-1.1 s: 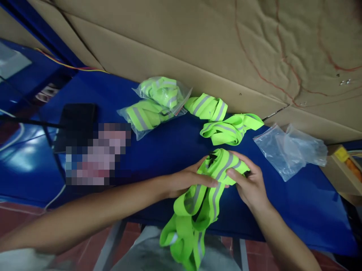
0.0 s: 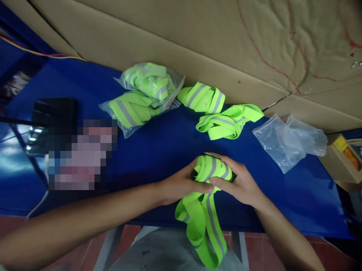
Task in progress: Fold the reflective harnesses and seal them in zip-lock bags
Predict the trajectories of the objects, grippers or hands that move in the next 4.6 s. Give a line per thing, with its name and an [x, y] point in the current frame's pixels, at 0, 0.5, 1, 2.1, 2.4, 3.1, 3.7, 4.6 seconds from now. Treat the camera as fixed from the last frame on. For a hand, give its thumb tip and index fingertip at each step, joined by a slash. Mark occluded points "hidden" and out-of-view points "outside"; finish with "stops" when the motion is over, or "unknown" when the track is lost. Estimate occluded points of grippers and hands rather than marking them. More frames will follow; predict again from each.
neon green reflective harness: [210, 181] [216, 172] [234, 153] [234, 152] [238, 153] [230, 163] [232, 166] [229, 162]
left hand: [218, 192]/[215, 167] [219, 183]/[220, 170] [215, 165]/[214, 148] [203, 151]/[202, 139] [208, 166]/[209, 142] [198, 158]/[190, 152] [213, 177]/[217, 158] [210, 167]/[217, 151]
right hand: [209, 180]/[208, 156] [219, 170]/[227, 153] [253, 142]/[247, 138] [260, 138]/[256, 135] [262, 139]/[259, 137] [252, 151]/[246, 152] [257, 153]/[252, 153] [246, 154]/[245, 141]

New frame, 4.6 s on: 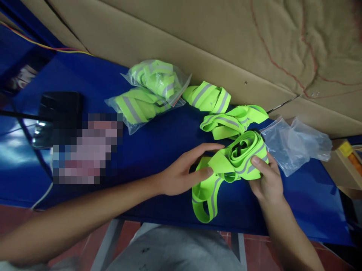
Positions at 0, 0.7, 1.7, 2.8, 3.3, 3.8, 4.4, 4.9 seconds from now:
neon green reflective harness: [233, 163] [239, 163] [236, 160] [237, 174] [225, 174] [220, 173] [224, 179] [220, 174]
left hand: [215, 167]/[222, 151] [216, 177]/[218, 168] [219, 182]/[210, 177] [221, 195]/[224, 141] [228, 198]/[231, 181] [205, 168]/[228, 188] [232, 214]/[237, 177] [227, 190]/[227, 186]
right hand: [251, 156]/[250, 142] [253, 148]/[245, 149] [250, 148]/[244, 148] [254, 166]/[243, 163] [225, 172]/[237, 154] [223, 180]/[226, 164] [223, 182]/[233, 162] [216, 172]/[228, 158]

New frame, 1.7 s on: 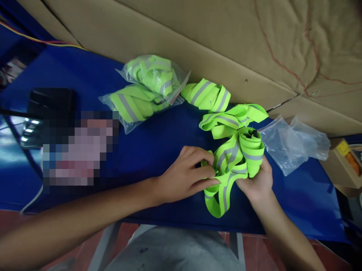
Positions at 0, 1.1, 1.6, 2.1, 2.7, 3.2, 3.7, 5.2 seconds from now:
neon green reflective harness: [236, 160] [238, 174] [225, 174] [220, 173] [224, 180] [220, 175] [217, 180] [222, 175]
left hand: [218, 183]/[210, 177] [221, 196]/[224, 140] [228, 199]/[231, 181] [205, 169]/[228, 189] [232, 216]/[237, 177] [227, 191]/[227, 187] [224, 210]/[226, 193] [212, 177]/[219, 154]
right hand: [250, 147]/[244, 148] [256, 166]/[244, 163] [225, 172]/[238, 154] [223, 180]/[226, 165] [223, 182]/[233, 162] [215, 173]/[228, 158] [221, 188]/[221, 170] [217, 183]/[236, 164]

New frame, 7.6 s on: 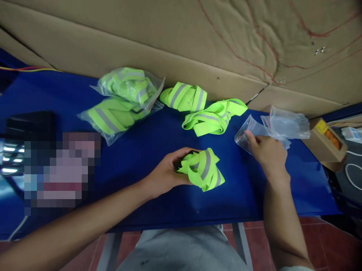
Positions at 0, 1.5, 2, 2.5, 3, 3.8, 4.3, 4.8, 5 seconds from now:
neon green reflective harness: [203, 169] [197, 164] [194, 159] [191, 157] [185, 152] [190, 156] [189, 158] [192, 159] [187, 148]
clear zip-lock bag: [255, 135] [213, 131] [209, 128] [203, 131] [196, 126] [179, 109] [176, 122] [179, 121] [159, 112]
left hand: [202, 186]/[202, 156] [202, 173]/[196, 155] [197, 166]/[190, 150] [197, 161]/[186, 152] [192, 150]/[186, 145] [196, 175]/[191, 140] [195, 164]/[194, 148] [203, 164]/[205, 150] [194, 153]/[198, 139]
right hand: [244, 133]/[250, 146] [212, 174]/[205, 171] [210, 175]/[208, 170] [211, 166]/[211, 169] [201, 171]/[202, 163] [207, 165]/[204, 152] [200, 170]/[205, 162] [209, 152]/[209, 156] [208, 159]/[207, 142]

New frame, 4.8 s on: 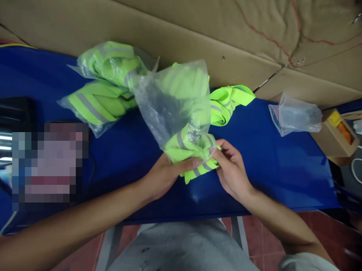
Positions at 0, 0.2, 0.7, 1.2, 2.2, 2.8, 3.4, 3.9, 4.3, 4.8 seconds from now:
neon green reflective harness: [192, 154] [186, 141] [189, 146] [239, 133] [186, 141] [190, 151] [183, 149] [185, 147] [187, 145] [196, 144]
clear zip-lock bag: [176, 109] [152, 97] [157, 105] [197, 93] [156, 131] [154, 131] [149, 115] [155, 112] [174, 116] [185, 122]
left hand: [204, 160]/[206, 143] [194, 147]/[199, 131] [203, 158]/[208, 146] [211, 190]/[215, 164] [189, 144]/[199, 143] [201, 172]/[203, 146] [195, 158]/[194, 138] [192, 149]/[193, 133] [192, 145]/[195, 141] [193, 155]/[184, 141]
right hand: [211, 147]/[211, 150] [210, 154]/[209, 135] [207, 148]/[210, 134] [234, 155]/[253, 134] [194, 178]/[186, 162] [203, 158]/[213, 148] [207, 157]/[211, 153] [206, 160]/[210, 147] [203, 168]/[208, 143] [205, 163]/[213, 148]

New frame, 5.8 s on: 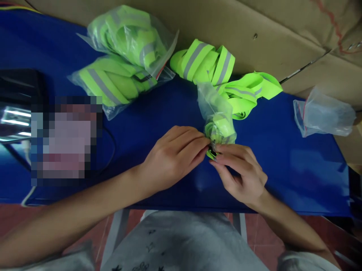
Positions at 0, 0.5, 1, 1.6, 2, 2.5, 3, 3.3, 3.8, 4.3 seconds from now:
neon green reflective harness: [218, 134] [215, 133] [218, 132] [232, 131] [213, 129] [203, 130] [204, 131] [208, 128] [204, 128] [208, 133]
clear zip-lock bag: [215, 114] [203, 110] [246, 87] [227, 93] [207, 91] [202, 94] [198, 108] [204, 113] [200, 118] [205, 125]
left hand: [204, 152]/[212, 145] [209, 156]/[202, 160] [212, 165]/[202, 170] [217, 174]/[206, 174] [210, 136]/[211, 121] [214, 144]/[218, 133] [210, 135]/[217, 133] [212, 146]/[225, 141] [209, 139]/[219, 142] [211, 145]/[224, 151]
right hand: [213, 165]/[213, 158] [217, 161]/[214, 151] [215, 160]/[216, 163] [262, 139]/[271, 136] [228, 153]/[242, 129] [215, 144]/[233, 148] [200, 165]/[226, 126] [203, 154]/[227, 130] [206, 150]/[224, 131] [208, 150]/[228, 134]

